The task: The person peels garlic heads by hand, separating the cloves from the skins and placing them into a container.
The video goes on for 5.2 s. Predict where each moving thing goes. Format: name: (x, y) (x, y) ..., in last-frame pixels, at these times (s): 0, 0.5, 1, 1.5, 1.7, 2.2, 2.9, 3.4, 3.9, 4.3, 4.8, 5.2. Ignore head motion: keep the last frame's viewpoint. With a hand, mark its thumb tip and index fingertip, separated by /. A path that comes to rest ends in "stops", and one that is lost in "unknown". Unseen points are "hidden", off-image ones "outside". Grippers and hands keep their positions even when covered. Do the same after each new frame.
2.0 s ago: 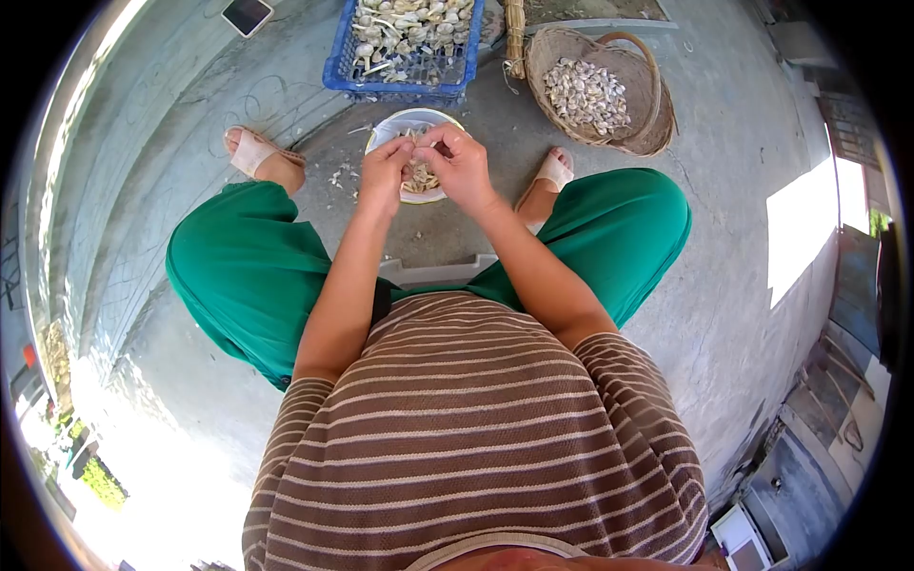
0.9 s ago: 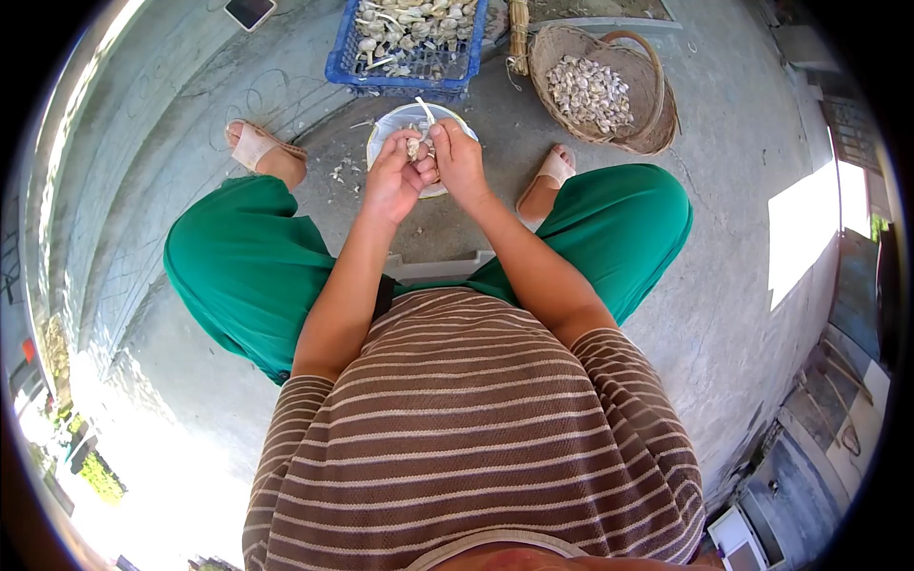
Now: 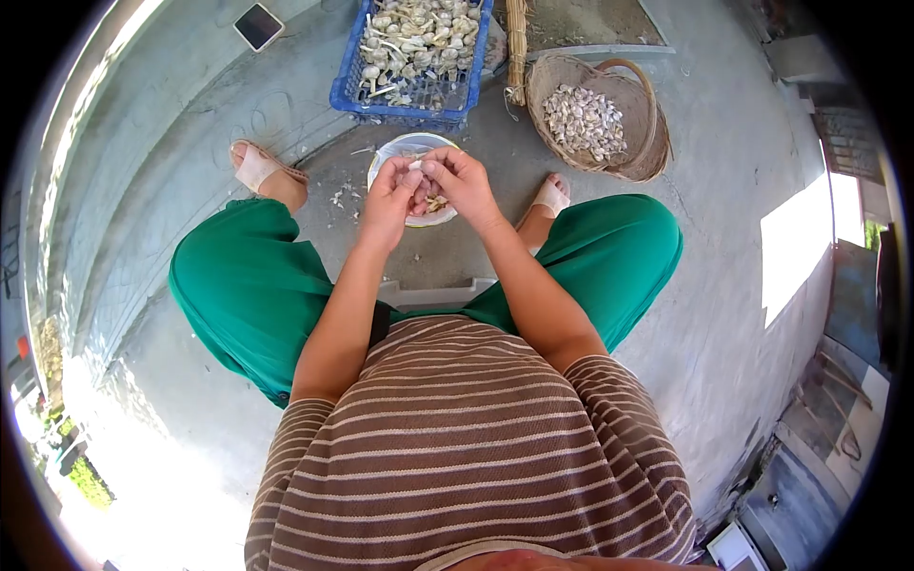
garlic head with stem: (416, 166) (416, 172) (421, 170) (423, 171) (421, 172) (420, 168) (432, 159) (467, 146) hidden hidden hidden hidden
left hand: (409, 166)/(413, 165) (403, 165)/(411, 172) (424, 176)/(419, 179) (415, 173)/(420, 176) (412, 172)/(417, 176) (416, 168)/(416, 172) (392, 161)/(406, 179) (416, 167)/(420, 186) (412, 161)/(422, 156) (405, 159)/(415, 155) (406, 161)/(415, 156) (416, 167)/(424, 161)
right hand: (426, 165)/(423, 164) (426, 170)/(420, 171) (434, 162)/(431, 166) (430, 169)/(430, 174) (432, 167)/(430, 174) (428, 167)/(426, 175) (442, 157)/(434, 158) (477, 141)/(466, 147) (506, 97)/(499, 91) (377, 74)/(361, 67) (393, 78)/(387, 76) (394, 92)/(365, 78)

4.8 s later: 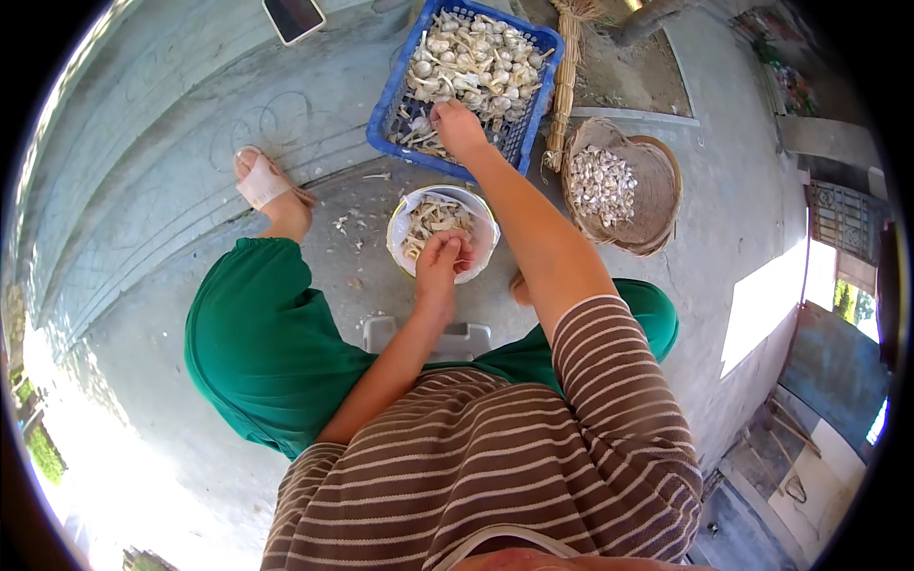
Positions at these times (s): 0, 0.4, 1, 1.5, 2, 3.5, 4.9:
garlic head with stem: hidden hidden (449, 151) (461, 240) (460, 255) (458, 271) (465, 274)
left hand: (455, 240)/(464, 236) (464, 249)/(473, 243) (454, 241)/(461, 234) (456, 253)/(460, 233) (468, 265)/(463, 246) (452, 265)/(463, 259) (453, 256)/(460, 264)
right hand: (441, 121)/(434, 116) (439, 138)/(412, 114) (447, 147)/(446, 138) (463, 231)/(460, 223) (477, 255)/(473, 252) (485, 249)/(481, 243) (477, 265)/(473, 259)

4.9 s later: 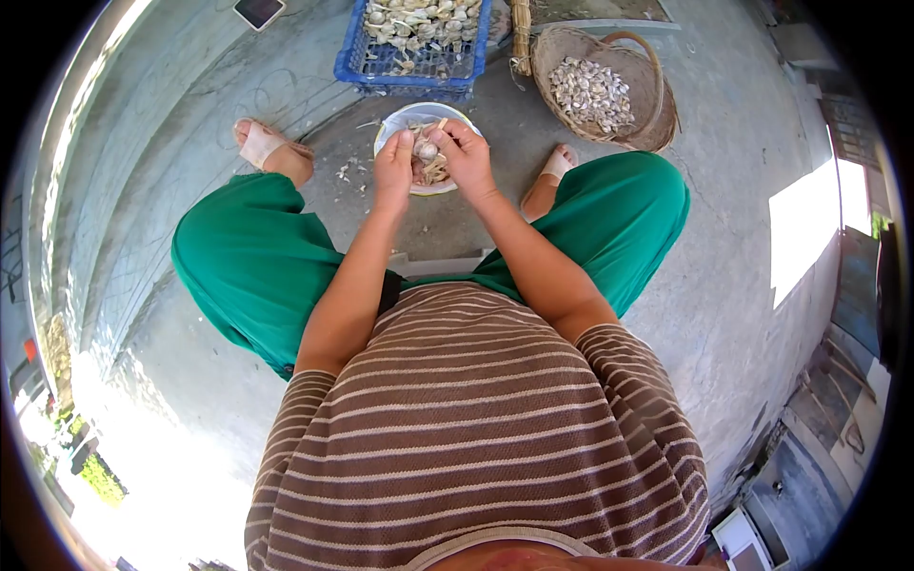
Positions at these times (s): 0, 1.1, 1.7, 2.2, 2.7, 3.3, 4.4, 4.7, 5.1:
garlic head with stem: (426, 148) (438, 133) (421, 140) (445, 136) (441, 136) hidden hidden hidden hidden
garlic head with long stem: hidden hidden hidden hidden hidden (490, 109) (424, 124) stops
left hand: (408, 133)/(421, 142) (408, 131)/(417, 129) (412, 135)/(415, 139) (401, 127)/(404, 130) (410, 123)/(421, 120) (430, 132)/(436, 131) (412, 127)/(419, 115) (419, 132)/(422, 118) (419, 135)/(422, 121)
right hand: (433, 135)/(429, 132) (454, 117)/(444, 119) (421, 144)/(424, 139) (441, 121)/(438, 123) (419, 145)/(419, 144) (513, 87)/(485, 83) (435, 127)/(430, 123) (433, 128)/(422, 124) (432, 130)/(423, 125)

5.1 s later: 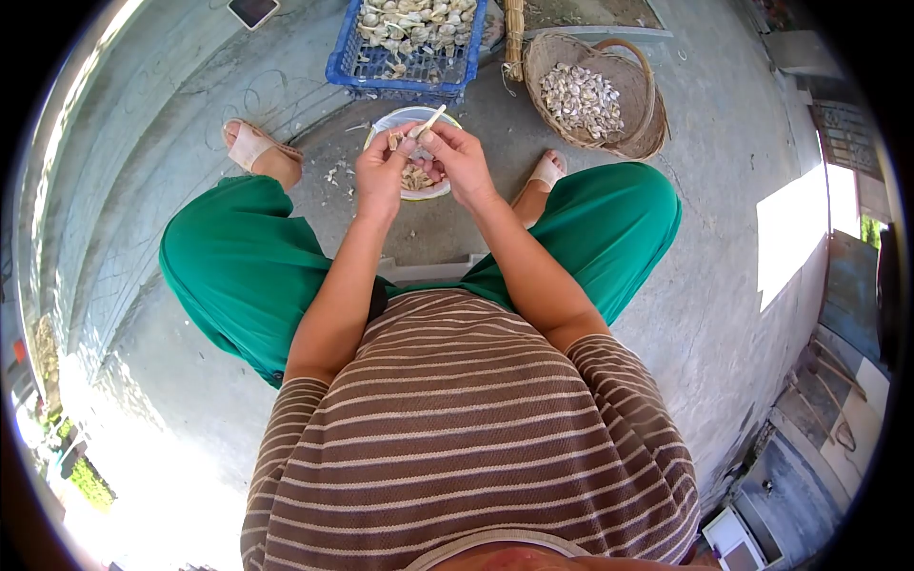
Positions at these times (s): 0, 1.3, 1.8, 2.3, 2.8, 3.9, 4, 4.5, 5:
right hand: (424, 136)/(415, 130) (423, 131)/(423, 130) (422, 139)/(420, 140) (466, 109)/(456, 108) (425, 134)/(420, 136) (431, 132)/(436, 126) (427, 131)/(428, 130) (427, 135)/(420, 136) (557, 84)/(545, 76)

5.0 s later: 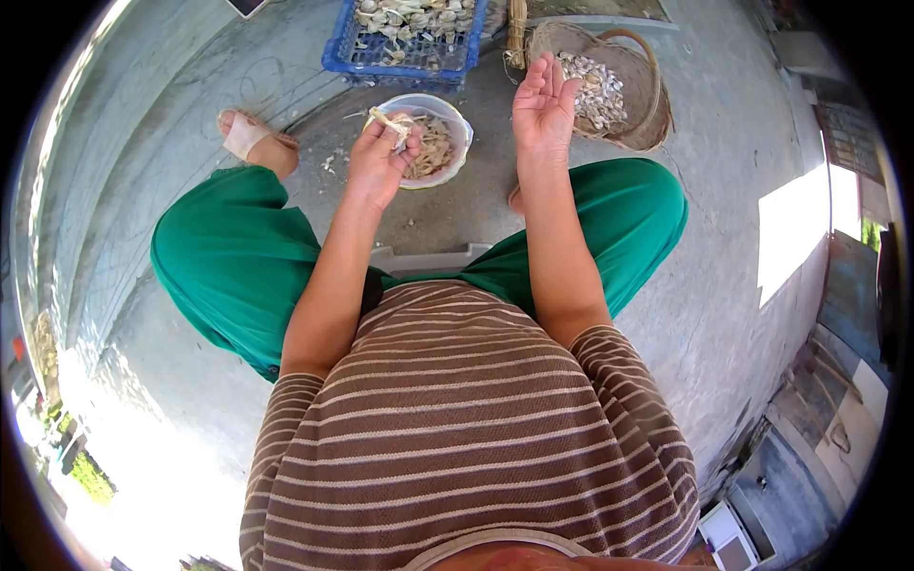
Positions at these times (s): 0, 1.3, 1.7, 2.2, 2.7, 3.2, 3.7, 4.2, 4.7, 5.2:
small garlic clove: hidden hidden hidden hidden hidden hidden hidden (398, 40) (409, 110) hidden
left hand: (394, 124)/(404, 116) (397, 121)/(407, 120) (404, 126)/(409, 128) (412, 128)/(412, 130) (412, 125)/(415, 126) (411, 134)/(401, 121) (411, 122)/(417, 116) (391, 114)/(396, 108) (400, 108)/(403, 107) (402, 111)/(405, 105)
right hand: (562, 73)/(549, 64) (418, 127)/(420, 123) (419, 128)/(415, 122) (420, 127)/(421, 119) (430, 123)/(426, 124) (581, 91)/(553, 74) (408, 41)/(407, 38) (389, 50)/(391, 47) (411, 101)/(413, 107) (409, 53)/(402, 43)

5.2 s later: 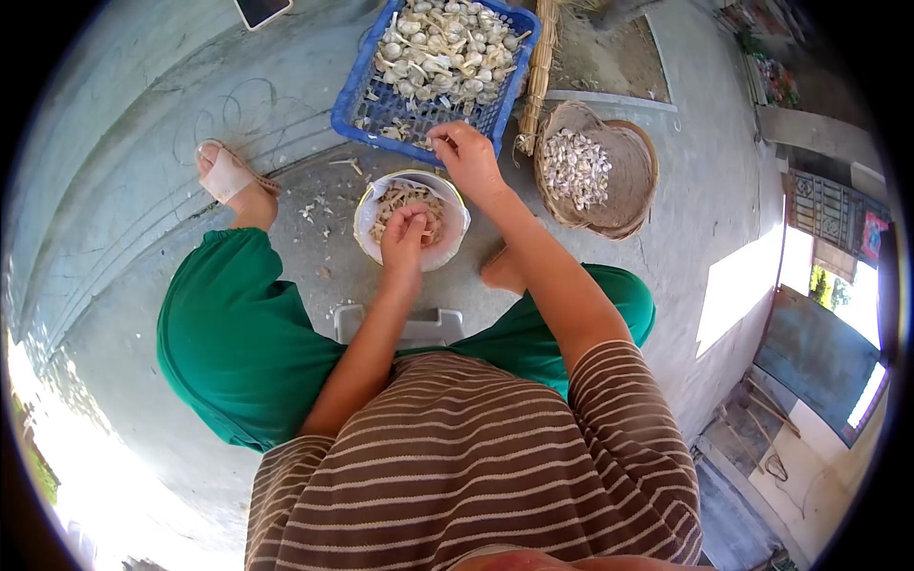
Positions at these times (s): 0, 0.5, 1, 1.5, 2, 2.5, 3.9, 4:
round white garlic head: hidden (424, 109) (439, 192) (437, 237) (431, 242) (435, 234) (420, 227) (423, 230)
left hand: (421, 216)/(424, 208) (420, 215)/(425, 207) (426, 209)/(422, 195) (425, 229)/(428, 235) (421, 238)/(423, 242) (423, 236)/(420, 229) (413, 231)/(415, 219) (413, 230)/(414, 220)
right hand: (440, 147)/(434, 132) (429, 114)/(417, 101) (449, 182)/(429, 191) (444, 230)/(436, 230) (427, 243)/(426, 241) (451, 222)/(433, 222) (431, 218)/(426, 221) (434, 220)/(430, 222)

